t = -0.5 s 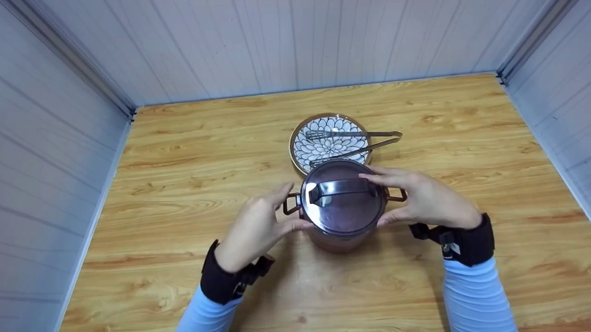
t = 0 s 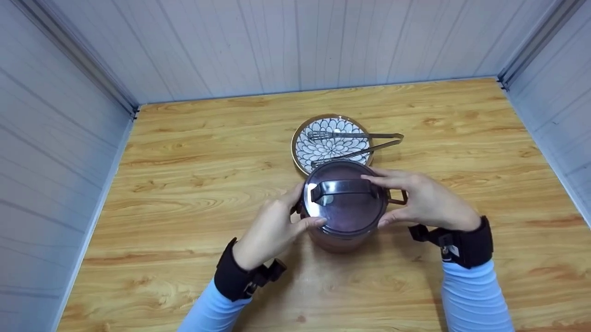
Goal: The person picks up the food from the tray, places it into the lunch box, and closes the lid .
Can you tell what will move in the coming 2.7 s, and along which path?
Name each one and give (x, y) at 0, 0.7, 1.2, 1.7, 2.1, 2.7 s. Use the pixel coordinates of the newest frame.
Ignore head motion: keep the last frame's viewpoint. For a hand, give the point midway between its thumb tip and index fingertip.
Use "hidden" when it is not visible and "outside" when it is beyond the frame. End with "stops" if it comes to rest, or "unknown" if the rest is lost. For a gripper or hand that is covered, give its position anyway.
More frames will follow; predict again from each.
right hand: (368, 199) (370, 198) (383, 201) (381, 190) (381, 191) (372, 184)

